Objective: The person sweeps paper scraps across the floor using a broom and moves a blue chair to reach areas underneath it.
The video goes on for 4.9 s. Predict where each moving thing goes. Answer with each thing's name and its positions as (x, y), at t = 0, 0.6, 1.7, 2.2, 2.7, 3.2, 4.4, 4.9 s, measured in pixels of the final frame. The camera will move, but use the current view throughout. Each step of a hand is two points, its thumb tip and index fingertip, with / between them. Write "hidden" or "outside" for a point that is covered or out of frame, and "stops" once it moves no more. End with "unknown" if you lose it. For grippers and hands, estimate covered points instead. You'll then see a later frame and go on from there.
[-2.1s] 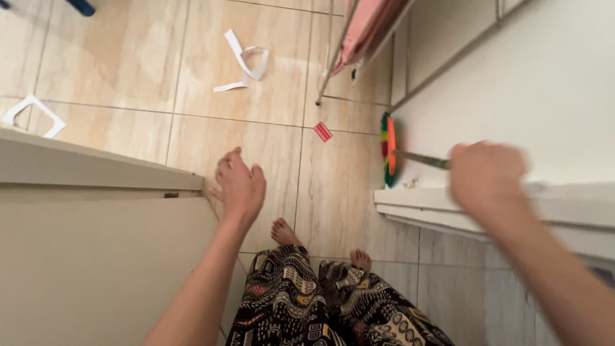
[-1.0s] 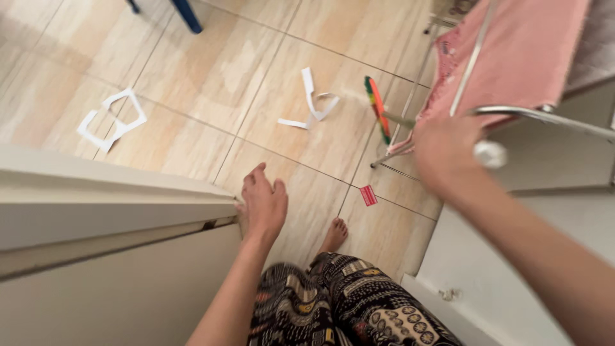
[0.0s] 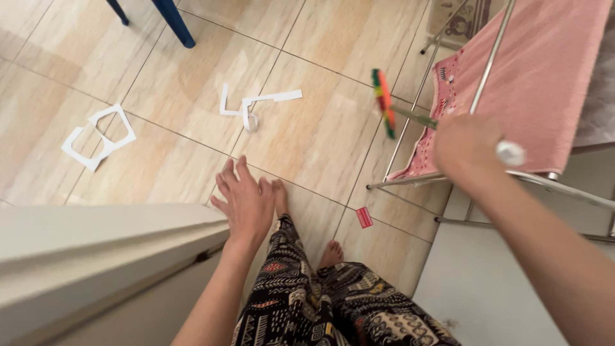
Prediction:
broom with green handle and multicolored bristles: (404, 112) (280, 78) (293, 9) outside outside outside outside outside
long curled white paper strip: (259, 102) (186, 58) (212, 115) stops
short white paper strip: (225, 101) (185, 39) (213, 92) stops
left hand: (265, 180)/(241, 161) (222, 122)/(197, 92) (272, 47)/(254, 30) (280, 22)/(262, 6) (282, 22)/(262, 10) outside outside outside
right hand: (450, 139)/(452, 135) (346, 97)/(334, 94) (358, 17)/(349, 24) outside outside outside outside outside

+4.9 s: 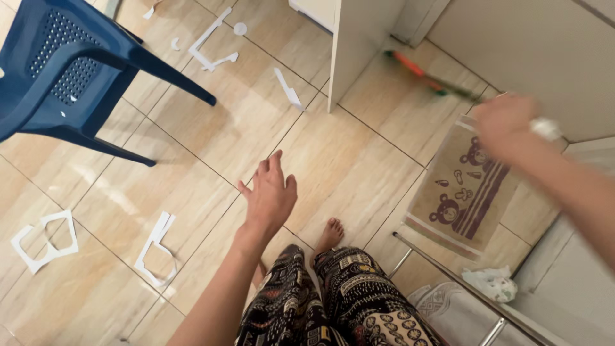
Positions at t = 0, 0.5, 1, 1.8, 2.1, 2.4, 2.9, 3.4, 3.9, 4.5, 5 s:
broom with green handle and multicolored bristles: (444, 85) (316, 177) (287, 74) (212, 97) (239, 29) (247, 42) outside (217, 36) outside (226, 101) (238, 54)
knife-shaped white paper strip: (288, 89) (288, 89) (288, 89) (188, 144) (173, 146) stops
thin white paper strip with knobbed end: (224, 61) (224, 61) (224, 61) (224, 61) (224, 61) (224, 61) (224, 61) (224, 61) (224, 61) (232, 124) (224, 190)
left hand: (291, 181)/(277, 153) (278, 178)/(264, 154) (231, 197)/(217, 174) (137, 164)/(127, 142) (128, 162)/(116, 143) (123, 149)/(110, 134) (124, 99)/(108, 87) (124, 115)/(107, 96) (124, 120)/(106, 104) (108, 151)/(96, 132) (77, 151)/(69, 127)
right hand: (493, 135)/(495, 127) (385, 203)/(379, 201) (350, 89)/(353, 86) (282, 97)/(272, 92) (277, 41)/(286, 44) (273, 59)/(281, 54) (266, 6)/(267, 4) (292, 38)/(278, 40) outside (303, 130)/(289, 111) (286, 85)/(283, 71)

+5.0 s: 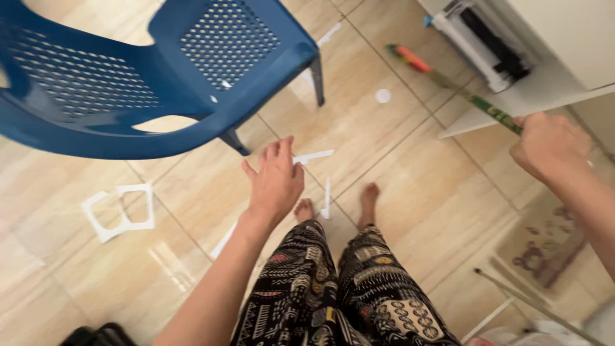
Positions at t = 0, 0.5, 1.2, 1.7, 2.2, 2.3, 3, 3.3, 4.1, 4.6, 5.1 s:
broom with green handle and multicolored bristles: (456, 89) (407, 172) (466, 117) (421, 161) (471, 71) (460, 80) (475, 89) (444, 78) (462, 127) (416, 184) (489, 164)
knife-shaped white paper strip: (312, 157) (312, 157) (312, 157) (335, 172) (275, 163) stops
left hand: (295, 166)/(287, 138) (292, 174)/(289, 148) (304, 172)/(302, 145) (338, 171)/(337, 144) (341, 175)/(332, 148) (335, 177)/(327, 149) (336, 178)/(329, 153) (333, 188)/(326, 163) (335, 187)/(328, 162) (343, 200)/(331, 173) (341, 222)/(310, 188)
right hand: (525, 141)/(513, 121) (503, 237)/(479, 206) (517, 176)/(513, 164) (545, 204)/(526, 182) (535, 104)/(530, 102) (498, 113)/(502, 122) (603, 126)/(559, 111) (536, 91)/(506, 80) (511, 181)/(506, 168) (526, 245)/(499, 219) (548, 208)/(547, 205)

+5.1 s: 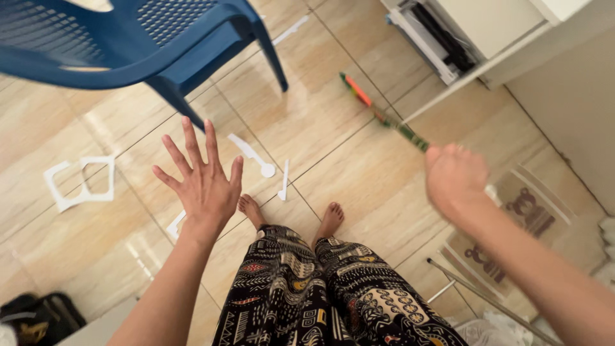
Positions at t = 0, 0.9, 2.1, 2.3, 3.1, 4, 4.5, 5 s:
broom with green handle and multicolored bristles: (389, 119) (343, 180) (285, 249) (293, 247) (286, 235) (156, 250) (260, 190) (111, 219)
knife-shaped white paper strip: (246, 149) (246, 149) (246, 149) (246, 149) (246, 149) (246, 149) (246, 149) (72, 185)
left hand: (242, 160)/(209, 122) (185, 195)/(152, 158) (145, 255)/(129, 231) (149, 257)/(132, 232) (144, 254)/(130, 230) (128, 256)/(113, 232) (143, 238)/(127, 216) (126, 237)/(106, 218)
right hand: (437, 160)/(439, 160) (421, 250)/(421, 226) (350, 328)/(356, 297) (332, 298)/(341, 296) (351, 291)/(352, 264) (232, 297)/(226, 273) (306, 235)/(313, 236) (179, 243)/(175, 224)

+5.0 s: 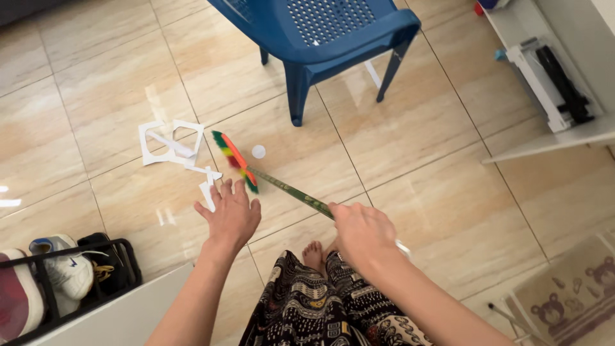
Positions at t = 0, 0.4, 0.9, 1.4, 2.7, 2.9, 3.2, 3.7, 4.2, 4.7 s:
broom with green handle and multicolored bristles: (279, 184) (321, 170) (259, 128) (250, 101) (221, 69) (215, 65) (220, 55) (319, 80) (381, 111) (410, 118)
blue plastic chair: (312, 34) (312, 34) (312, 34) (312, 34) (301, 40) (301, 39) (303, 24) (346, 43) (408, 86) (428, 89)
white paper cutout with two holes: (171, 143) (171, 143) (128, 99) (163, 125) stops
knife-shaped white paper strip: (171, 143) (143, 140) stops
left hand: (256, 204)/(239, 182) (248, 173)/(235, 162) (222, 113)/(214, 106) outside/(194, 21) outside outside outside outside (381, 26)/(383, 31) (421, 58)/(420, 50)
right hand: (341, 221)/(332, 203) (396, 203)/(387, 189) (332, 164)/(329, 155) (295, 108)/(317, 100) (267, 84)/(280, 53) (274, 71)/(279, 51) (283, 67)/(292, 48) (348, 96)/(347, 76) (452, 165)/(443, 142) (485, 187)/(481, 157)

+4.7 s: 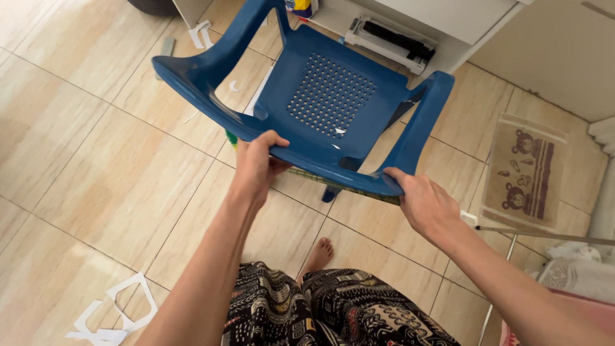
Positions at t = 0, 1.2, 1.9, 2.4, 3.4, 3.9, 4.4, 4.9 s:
broom with green handle and multicolored bristles: (312, 177) (250, 211) (155, 53) outside outside outside (191, 22) (119, 44)
left hand: (282, 140)/(278, 130) (237, 157)/(236, 146) (102, 117)/(88, 103) (86, 44)/(86, 40) outside outside outside (88, 15)/(110, 17)
right hand: (406, 195)/(386, 171) (305, 267)/(321, 269) (191, 105)/(199, 86) (222, 19)/(230, 7) (158, 34)/(173, 27) (126, 22)/(150, 24) (170, 63)/(184, 69) (57, 95)/(90, 99)

